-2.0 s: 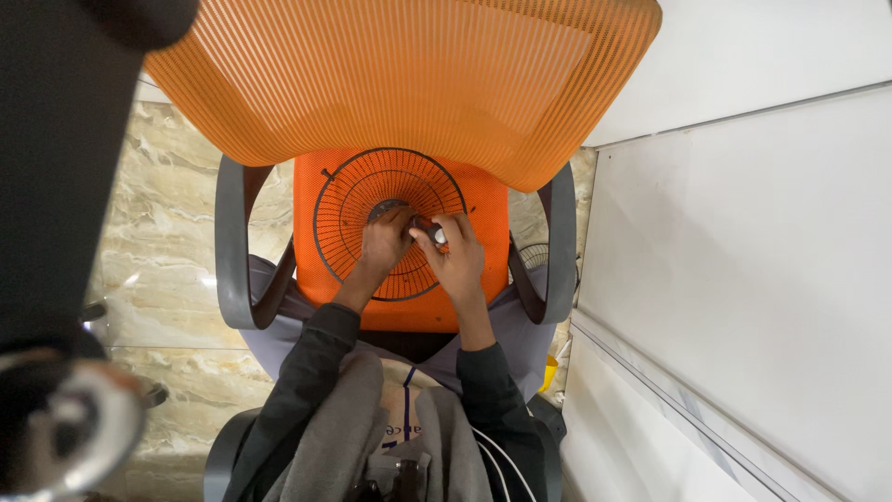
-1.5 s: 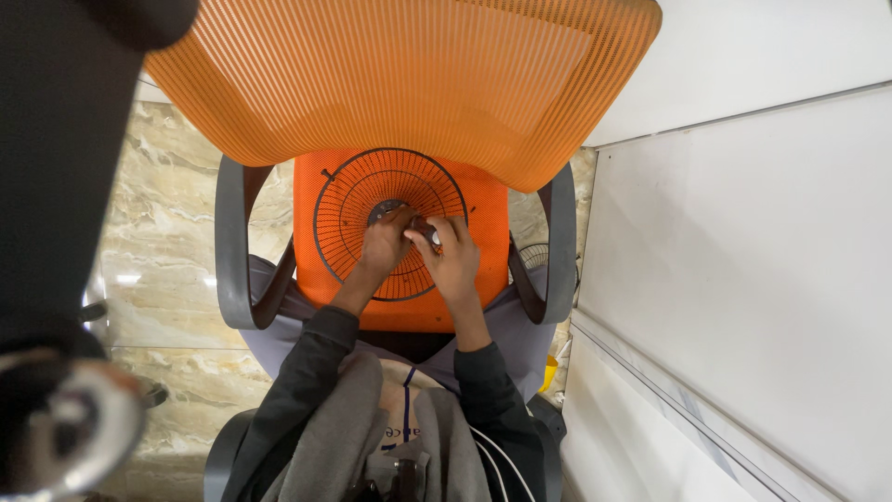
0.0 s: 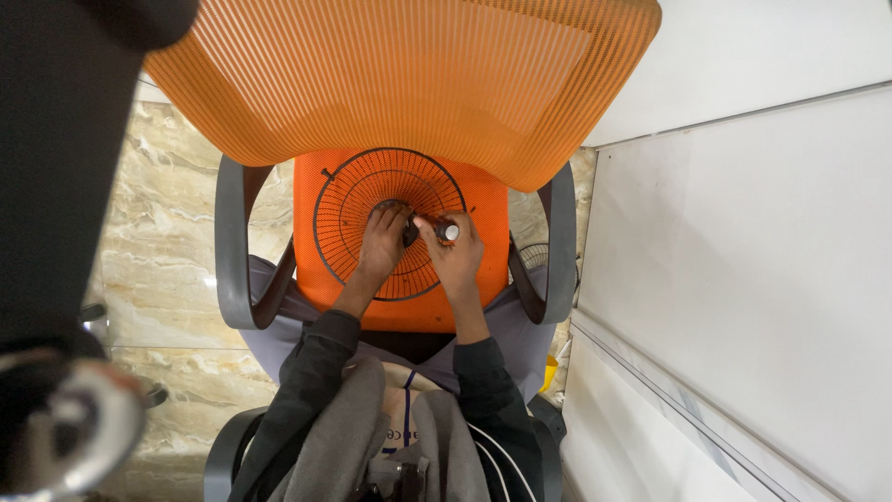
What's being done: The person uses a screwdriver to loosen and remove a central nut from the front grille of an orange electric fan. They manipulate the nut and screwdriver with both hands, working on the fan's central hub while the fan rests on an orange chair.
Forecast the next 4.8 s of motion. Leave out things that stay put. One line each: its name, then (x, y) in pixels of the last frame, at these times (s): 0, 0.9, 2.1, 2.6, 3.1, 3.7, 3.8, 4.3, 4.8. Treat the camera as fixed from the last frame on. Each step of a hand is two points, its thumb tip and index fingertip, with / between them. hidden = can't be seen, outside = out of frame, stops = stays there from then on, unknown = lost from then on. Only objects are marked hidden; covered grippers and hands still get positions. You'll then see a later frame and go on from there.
red and black screwdriver: (439, 229) (432, 225) (424, 219) (422, 219) (430, 221) (424, 219) stops
right hand: (416, 220)/(441, 217) (431, 230)/(434, 219) (419, 227)/(427, 214) (419, 225)/(422, 217) (427, 225)/(431, 214) (417, 224)/(422, 208) (412, 221)/(431, 202) (410, 220)/(422, 197) (413, 218)/(430, 200)

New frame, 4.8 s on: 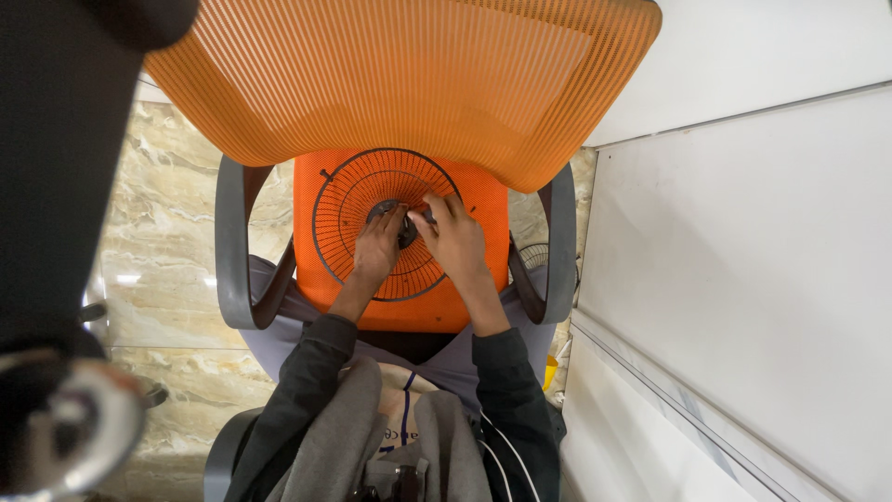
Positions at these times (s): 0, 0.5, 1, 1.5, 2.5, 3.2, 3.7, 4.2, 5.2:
left hand: (390, 230)/(401, 203) (391, 231)/(401, 203) (390, 232)/(402, 204) (390, 231)/(399, 205) (388, 231)/(398, 205) (390, 231)/(398, 205) (405, 220)/(411, 208) stops
right hand: (412, 218)/(429, 200) (410, 220)/(423, 202) (417, 222)/(424, 206) (417, 224)/(413, 212) (425, 228)/(429, 208) (410, 224)/(413, 205) (422, 235)/(426, 211) (422, 229)/(425, 216) (421, 230)/(428, 206)

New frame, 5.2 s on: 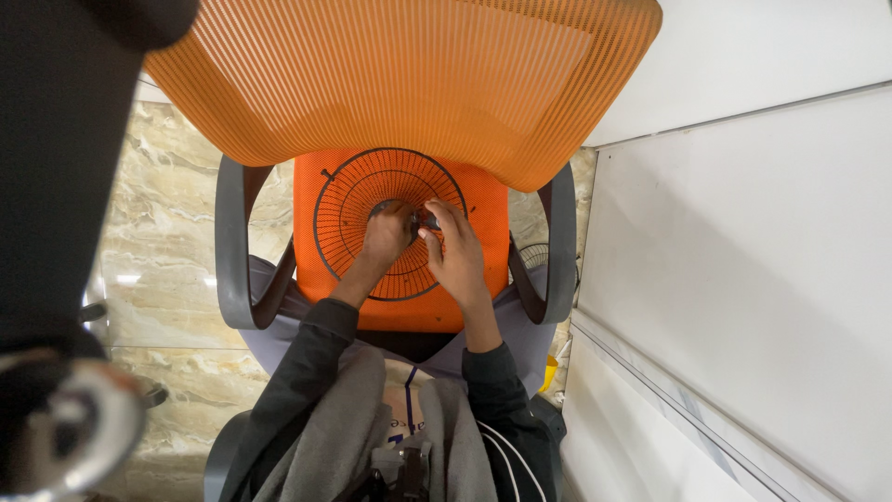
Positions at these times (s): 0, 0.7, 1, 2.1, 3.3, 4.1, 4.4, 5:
right hand: (422, 230)/(428, 205) (414, 233)/(416, 207) (407, 213)/(431, 200) (416, 223)/(435, 205) (429, 224)/(440, 201) (410, 221)/(435, 209) (431, 227)/(432, 205) (419, 222)/(432, 204)

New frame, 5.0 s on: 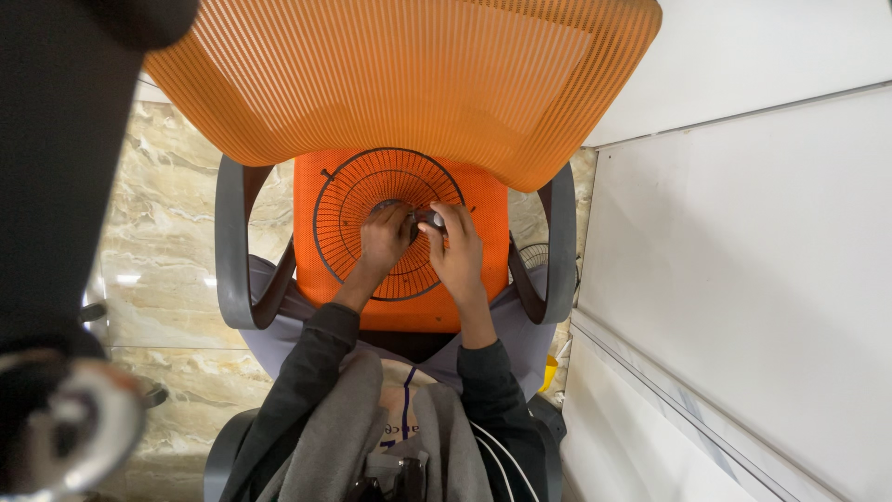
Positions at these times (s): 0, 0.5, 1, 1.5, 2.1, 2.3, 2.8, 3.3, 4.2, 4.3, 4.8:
right hand: (420, 222)/(433, 204) (425, 229)/(431, 209) (434, 235)/(427, 216) (427, 224)/(434, 201) (416, 234)/(419, 212) (411, 225)/(428, 207) stops

